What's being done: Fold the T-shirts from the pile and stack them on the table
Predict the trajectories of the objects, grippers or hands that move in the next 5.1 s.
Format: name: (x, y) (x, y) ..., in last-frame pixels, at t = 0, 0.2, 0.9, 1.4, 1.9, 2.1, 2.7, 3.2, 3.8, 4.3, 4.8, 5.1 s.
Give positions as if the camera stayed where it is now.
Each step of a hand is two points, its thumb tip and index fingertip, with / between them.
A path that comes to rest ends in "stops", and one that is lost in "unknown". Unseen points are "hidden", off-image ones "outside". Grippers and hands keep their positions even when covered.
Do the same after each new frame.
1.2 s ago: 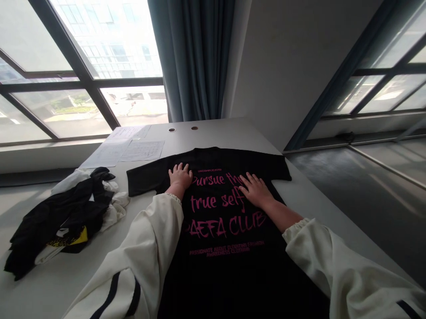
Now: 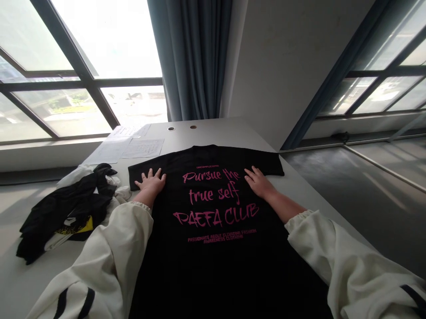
left hand: (166, 175)/(160, 170) (165, 175)/(159, 170) (218, 205)/(217, 191) (213, 243)/(220, 222) (218, 295)/(235, 272) (221, 296)/(237, 273) (210, 238)/(212, 217) (210, 238)/(212, 217) unknown
right hand: (244, 179)/(244, 172) (247, 187)/(246, 177) (231, 195)/(229, 183) (234, 200)/(232, 187) (246, 222)/(240, 205) (244, 228)/(236, 210) (237, 231)/(230, 215) (268, 169)/(267, 171) (275, 168)/(283, 168) (278, 164)/(281, 161) unknown

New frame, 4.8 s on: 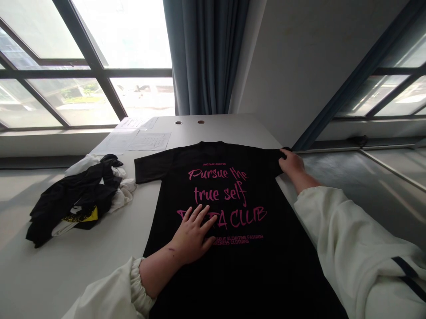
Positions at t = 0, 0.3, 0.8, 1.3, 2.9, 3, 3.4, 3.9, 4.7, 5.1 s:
left hand: (213, 238)/(218, 216) (213, 238)/(218, 216) (213, 238)/(218, 217) (208, 223)/(211, 208) (147, 165)/(142, 159) (146, 164)/(144, 159) (179, 154)/(178, 147) (193, 169)/(189, 164) (196, 169)/(192, 165) (201, 170)/(198, 163)

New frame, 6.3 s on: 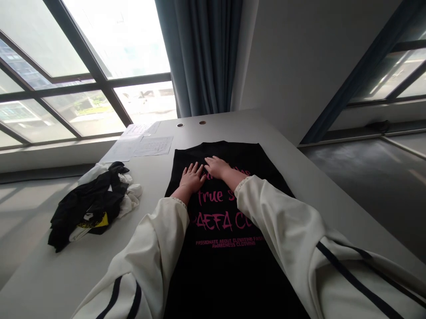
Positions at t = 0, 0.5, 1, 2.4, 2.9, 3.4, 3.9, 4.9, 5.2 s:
left hand: (206, 176)/(203, 165) (207, 175)/(203, 165) (207, 175)/(204, 165) (210, 248)/(219, 236) stops
right hand: (202, 166)/(203, 159) (213, 164)/(219, 156) (216, 164)/(219, 157) (247, 205)/(240, 195) (258, 231)/(248, 216) stops

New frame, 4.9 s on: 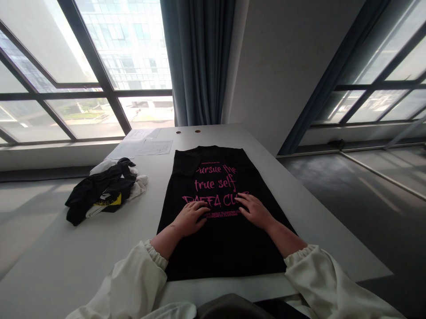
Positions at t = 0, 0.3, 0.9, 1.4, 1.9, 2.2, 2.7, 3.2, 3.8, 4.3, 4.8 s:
left hand: (205, 219)/(211, 211) (205, 219)/(211, 211) (205, 219)/(211, 211) (205, 228)/(213, 213) (207, 229)/(214, 213) (207, 226)/(214, 213) (206, 223)/(212, 212) (204, 223)/(210, 213) (186, 262)/(200, 238) (179, 276)/(194, 244) (180, 265)/(190, 249)

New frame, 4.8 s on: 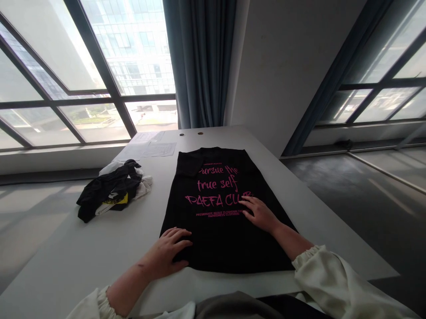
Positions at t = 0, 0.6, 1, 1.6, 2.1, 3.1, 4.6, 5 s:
left hand: (183, 261)/(193, 246) (182, 272)/(193, 246) (177, 256)/(186, 248) (156, 242)/(164, 227) (152, 252)/(168, 240) (172, 244)/(175, 242) (170, 240)/(169, 240) (165, 236)/(165, 236)
right hand: (244, 211)/(238, 202) (245, 211)/(238, 203) (245, 210)/(238, 202) (245, 210)/(238, 202) (245, 210)/(238, 202) (245, 211)/(239, 202) (241, 271)/(227, 247) (275, 256)/(256, 246)

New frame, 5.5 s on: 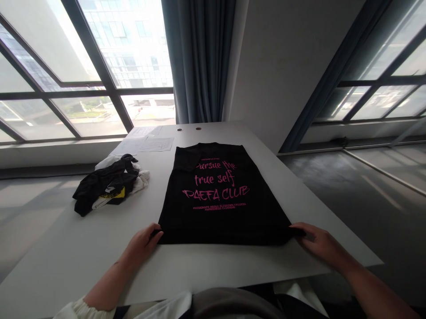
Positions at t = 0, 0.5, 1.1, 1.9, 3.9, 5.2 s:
black T-shirt with pink lettering: (216, 191) (216, 190) (216, 185) (216, 185) (219, 207) (220, 190)
left hand: (161, 231)/(159, 232) (158, 229)/(158, 230) (162, 201)/(161, 204) (171, 214)/(171, 202) (163, 228)/(160, 223) (156, 180)/(150, 181)
right hand: (295, 236)/(288, 228) (288, 217)/(285, 216) (270, 189)/(269, 191) (272, 194)/(270, 193) (286, 223)/(284, 218) (291, 171)/(295, 173)

